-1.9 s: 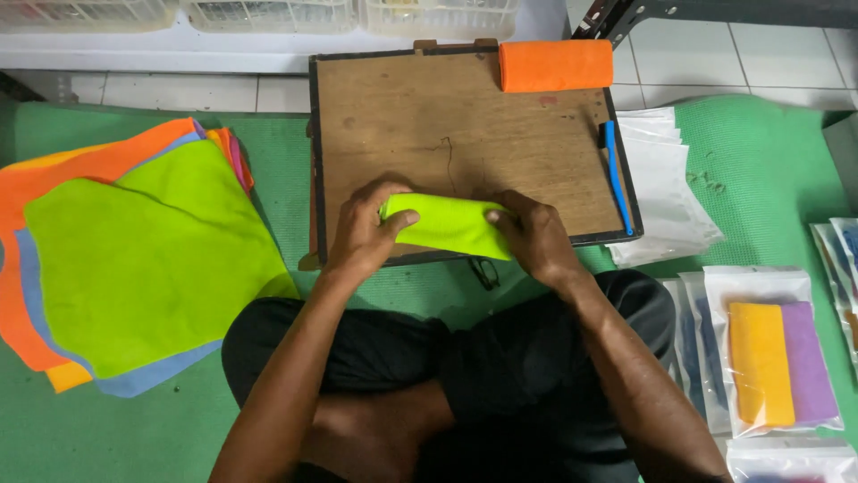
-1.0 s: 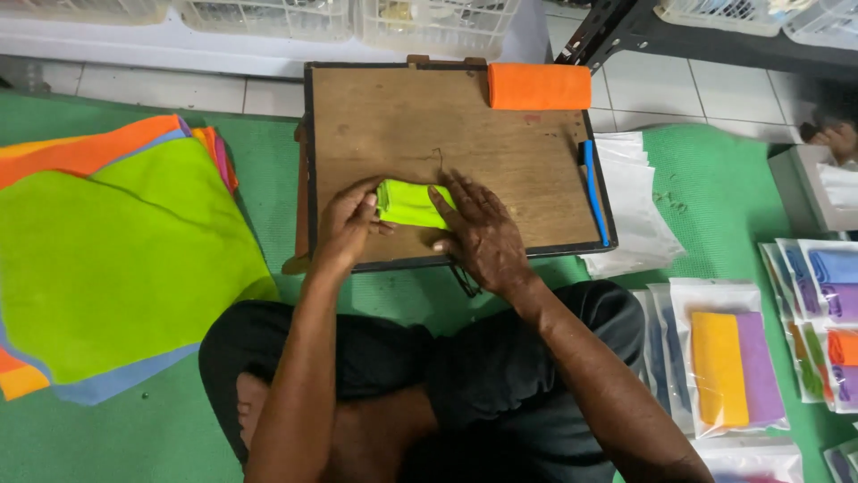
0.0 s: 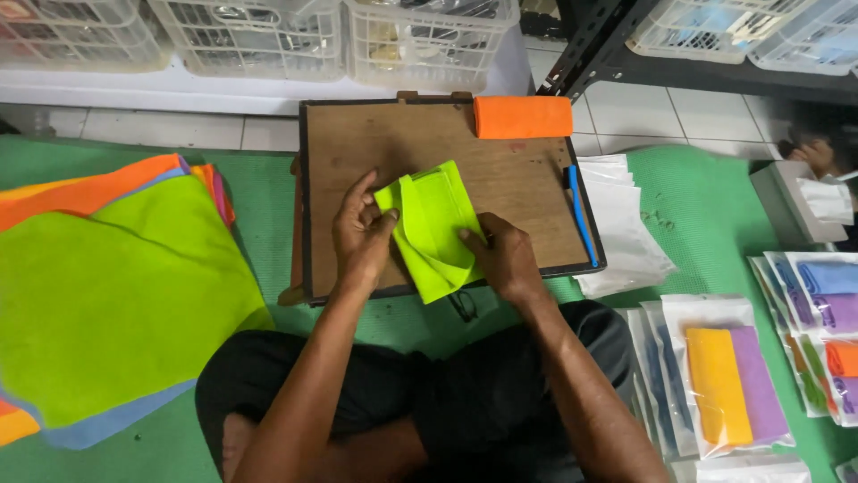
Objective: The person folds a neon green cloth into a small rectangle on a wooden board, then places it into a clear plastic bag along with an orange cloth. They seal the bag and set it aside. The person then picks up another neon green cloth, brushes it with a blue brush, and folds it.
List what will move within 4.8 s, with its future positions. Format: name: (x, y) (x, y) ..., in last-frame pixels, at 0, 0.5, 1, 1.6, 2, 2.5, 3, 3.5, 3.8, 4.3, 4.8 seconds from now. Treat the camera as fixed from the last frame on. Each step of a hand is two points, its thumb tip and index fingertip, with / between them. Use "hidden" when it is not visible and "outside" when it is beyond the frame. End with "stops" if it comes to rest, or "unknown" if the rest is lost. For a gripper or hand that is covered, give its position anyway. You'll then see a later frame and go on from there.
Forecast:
neon green cloth: (433, 229) (430, 227) (398, 244) (419, 242) (426, 238) (424, 243) (416, 240) (337, 229) (352, 238) (356, 237) (361, 237)
left hand: (398, 217)/(373, 171) (450, 259)/(398, 223) (355, 292)/(332, 265) (333, 255)/(312, 248) (330, 238)/(313, 234) (329, 239)/(319, 241) (325, 237)/(321, 239) (284, 224)/(308, 242) (297, 225)/(317, 241) (298, 228)/(314, 233) (314, 262)/(309, 225)
right hand: (463, 236)/(470, 233) (456, 256)/(445, 250) (417, 269)/(425, 245) (511, 225)/(529, 222) (523, 225)/(535, 227) (527, 183)/(536, 194) (486, 201)/(503, 189) (322, 230)/(319, 214) (379, 277)/(399, 237) (408, 281)/(388, 263) (414, 284)/(391, 260)

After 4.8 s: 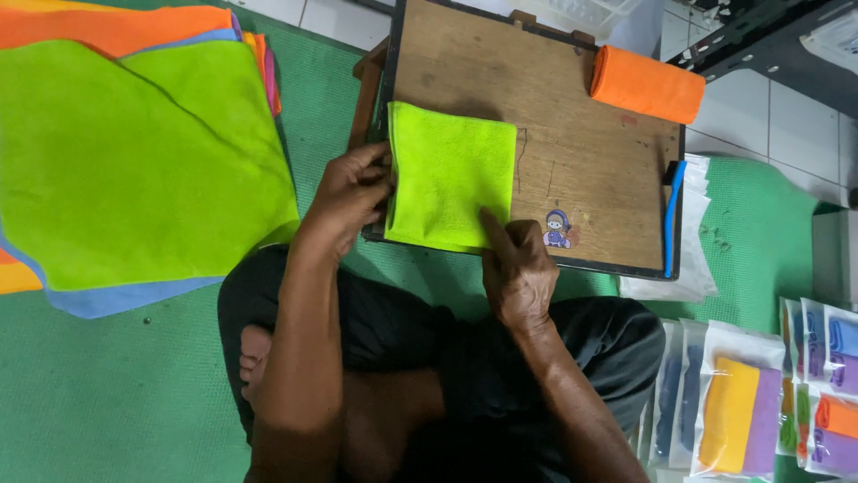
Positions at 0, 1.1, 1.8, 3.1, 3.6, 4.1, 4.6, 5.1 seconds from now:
neon green cloth: (450, 177) (459, 183) (488, 174) (471, 175) (460, 178) (454, 179) (454, 176) (464, 180)
left hand: (390, 190)/(391, 145) (413, 182)/(403, 150) (457, 183)/(432, 118) (458, 205)/(453, 184) (469, 156)/(440, 126) (431, 150)/(412, 112) (428, 143)/(409, 98) (456, 149)/(445, 103)
right hand: (492, 244)/(481, 213) (477, 249)/(532, 192) (532, 203)/(564, 187) (495, 232)/(514, 187) (498, 238)/(474, 196) (489, 232)/(466, 195) (441, 296)/(472, 190) (466, 225)/(495, 207)

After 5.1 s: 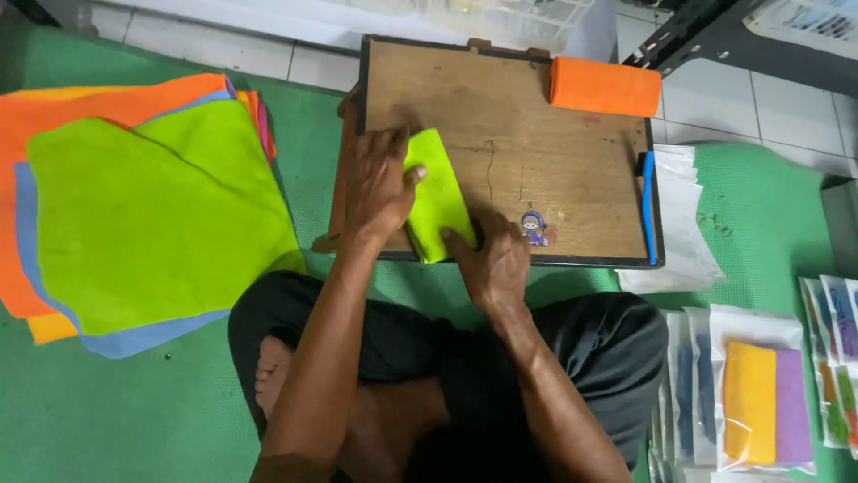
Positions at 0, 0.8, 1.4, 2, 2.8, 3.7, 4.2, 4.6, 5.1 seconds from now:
neon green cloth: (436, 196) (512, 205) (502, 218) (557, 166) (579, 158) (600, 146) stops
blue brush with black bristles: (648, 204) (648, 204) (648, 204) (644, 189) (640, 170) (648, 148) (559, 149) (502, 114) (504, 129)
left hand: (425, 169)/(410, 130) (472, 176)/(473, 149) (484, 207)/(490, 176) (517, 147)/(502, 121) (547, 160)/(531, 99) (562, 167)/(573, 122) (488, 185)/(491, 133) (473, 182)/(472, 130) (463, 196)/(482, 138)
right hand: (441, 236)/(468, 217) (534, 211)/(552, 199) (493, 253)/(522, 199) (608, 161)/(625, 145) (637, 175)/(648, 176) (630, 153)/(652, 136) (551, 182)/(560, 146) (513, 155)/(517, 141) (527, 165)/(510, 147)

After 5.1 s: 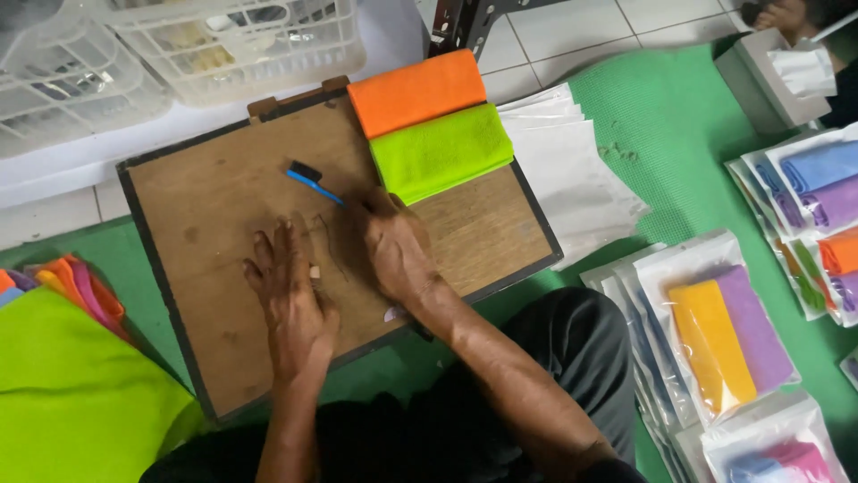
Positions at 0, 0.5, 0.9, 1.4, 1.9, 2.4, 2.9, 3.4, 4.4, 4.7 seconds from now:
clear plastic bag with white backing: (574, 185) (574, 185) (574, 185) (561, 175) (559, 174) (594, 170) (702, 165) (311, 284) (167, 369) (250, 328)
left hand: (317, 283)/(295, 221) (316, 270)/(289, 222) (579, 316)/(603, 285) (578, 244)/(577, 207) (579, 253)/(567, 217) (609, 210)/(607, 196) (653, 229)/(651, 203) (169, 391)/(169, 364) outside/(254, 479) (294, 406)/(295, 386)
right hand: (367, 219)/(343, 201) (427, 173)/(410, 146) (585, 214)/(608, 193) (594, 221)/(626, 188) (619, 197)/(631, 180) (692, 161)/(735, 144) (687, 173)/(716, 178) (384, 311)/(388, 299) (315, 363)/(308, 345) (360, 404)/(350, 409)

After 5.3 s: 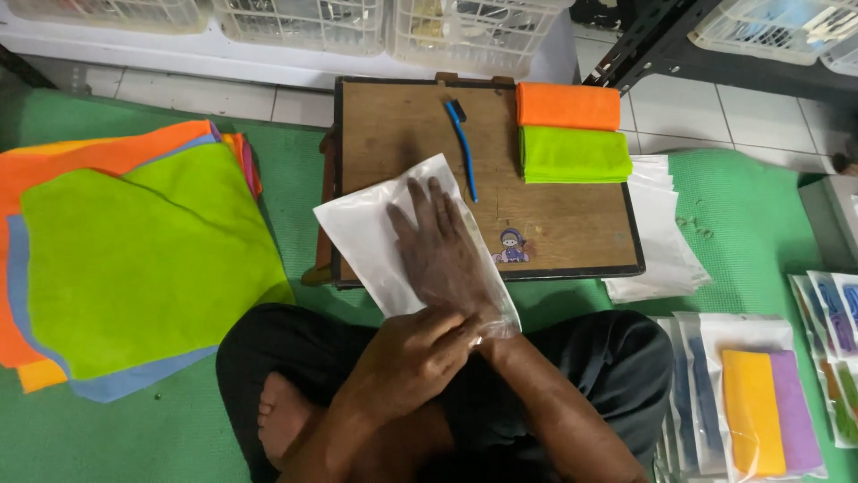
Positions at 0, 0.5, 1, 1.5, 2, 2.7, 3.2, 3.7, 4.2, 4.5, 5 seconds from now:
neon green cloth: (574, 156) (574, 156) (574, 156) (574, 156) (557, 157) (566, 162) (536, 301) (475, 336) (430, 305) (418, 311) (421, 326)
clear plastic bag with white backing: (413, 248) (392, 245) (392, 250) (412, 252) (397, 220) (397, 217) (400, 218) (385, 211) (369, 214) (367, 222) (378, 235)
left hand: (466, 341)/(481, 316) (419, 313)/(436, 285) (414, 325)/(430, 302) (424, 317)/(440, 292) (427, 306)/(424, 288) (424, 308)/(424, 291) (435, 292)/(435, 275) (427, 292)/(433, 276) (430, 304)/(409, 272) (370, 307)/(321, 285) (402, 313)/(387, 308)
right hand: (396, 238)/(392, 207) (390, 259)/(387, 234) (405, 293)/(410, 262) (428, 348)/(408, 298) (582, 153)/(570, 126) (577, 165)/(570, 135) (553, 303)/(535, 283) (459, 330)/(470, 311) (436, 306)/(447, 317) (428, 316)/(424, 311) (437, 321)/(437, 328)

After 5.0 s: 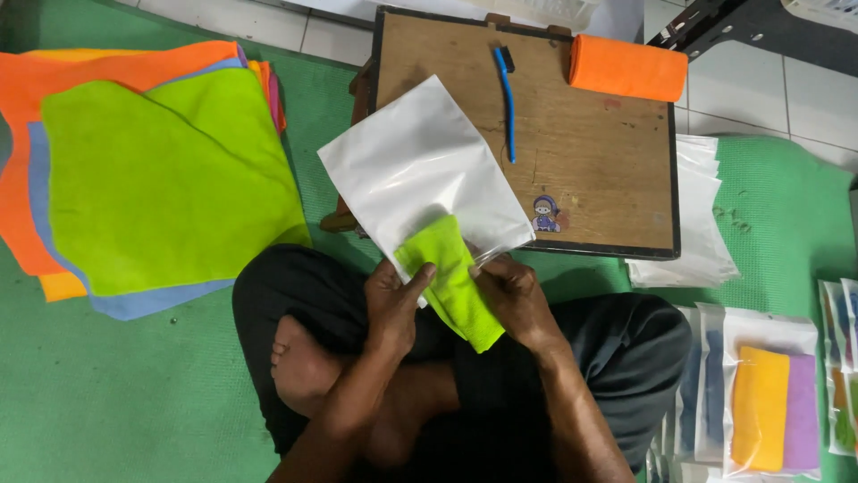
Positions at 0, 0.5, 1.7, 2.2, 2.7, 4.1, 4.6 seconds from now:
neon green cloth: (450, 282) (463, 288) (469, 266) (460, 261) (442, 261) (434, 247) (431, 234)
clear plastic bag with white backing: (424, 181) (414, 197) (428, 201) (442, 205) (444, 214) (465, 244) (466, 244)
left hand: (437, 264)/(422, 258) (405, 255)/(398, 242) (432, 276)/(412, 239) (458, 292)/(438, 245) (423, 265)/(417, 241) (408, 260)/(404, 237) (424, 261)/(412, 235)
right hand: (471, 277)/(471, 283) (487, 315)/(500, 291) (502, 292)/(506, 285) (488, 299)/(494, 278) (467, 303)/(469, 284) (452, 310)/(456, 279) (448, 294)/(443, 278)

